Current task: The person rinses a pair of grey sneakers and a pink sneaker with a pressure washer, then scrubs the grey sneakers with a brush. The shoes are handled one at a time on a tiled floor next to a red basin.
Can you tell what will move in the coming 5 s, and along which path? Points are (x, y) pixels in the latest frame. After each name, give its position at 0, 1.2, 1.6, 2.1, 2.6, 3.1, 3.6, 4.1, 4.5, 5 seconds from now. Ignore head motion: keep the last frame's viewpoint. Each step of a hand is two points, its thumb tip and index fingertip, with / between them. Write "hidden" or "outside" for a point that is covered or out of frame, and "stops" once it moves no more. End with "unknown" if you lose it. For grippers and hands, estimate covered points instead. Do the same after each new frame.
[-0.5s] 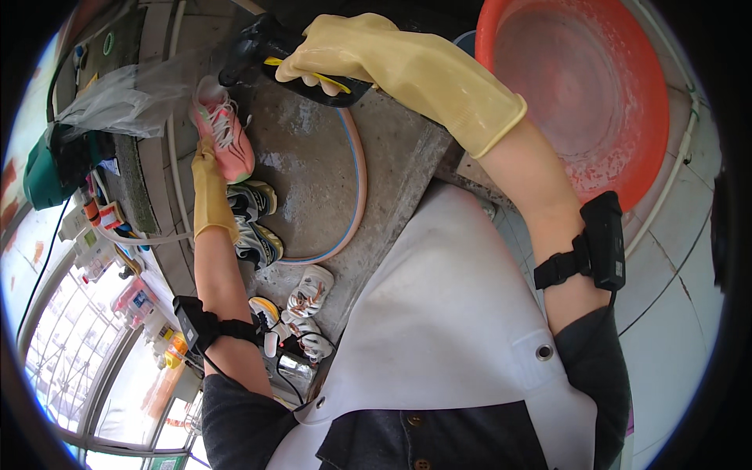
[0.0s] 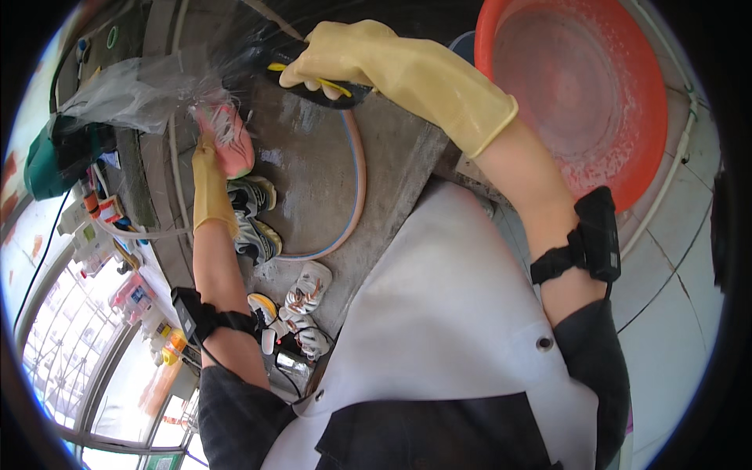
pink sneaker: (227, 135) (225, 126) (221, 112) (225, 101) (223, 100) (212, 114) (236, 87) (244, 102) (237, 78) (244, 65)
black pressure washer gun: (280, 61) (331, 101) (317, 64) (320, 41) (287, 47) (249, 81) (299, 61) (382, 62) (358, 59) (309, 38)
left hand: (207, 130)/(212, 125) (206, 115)/(204, 114) (203, 95)/(199, 99) (205, 85)/(201, 91) (210, 83)/(206, 90) (211, 77)/(213, 87) (214, 70)/(209, 83) (210, 87)/(206, 98) (210, 61)/(202, 70) (223, 46)/(216, 56)
right hand: (285, 84)/(321, 84) (358, 136)/(383, 132) (342, 115)/(372, 107) (347, 84)/(383, 81) (320, 83)/(336, 84) (284, 114)/(322, 91) (312, 99)/(353, 99) (411, 94)/(436, 101) (365, 95)/(391, 97) (297, 51)/(339, 63)

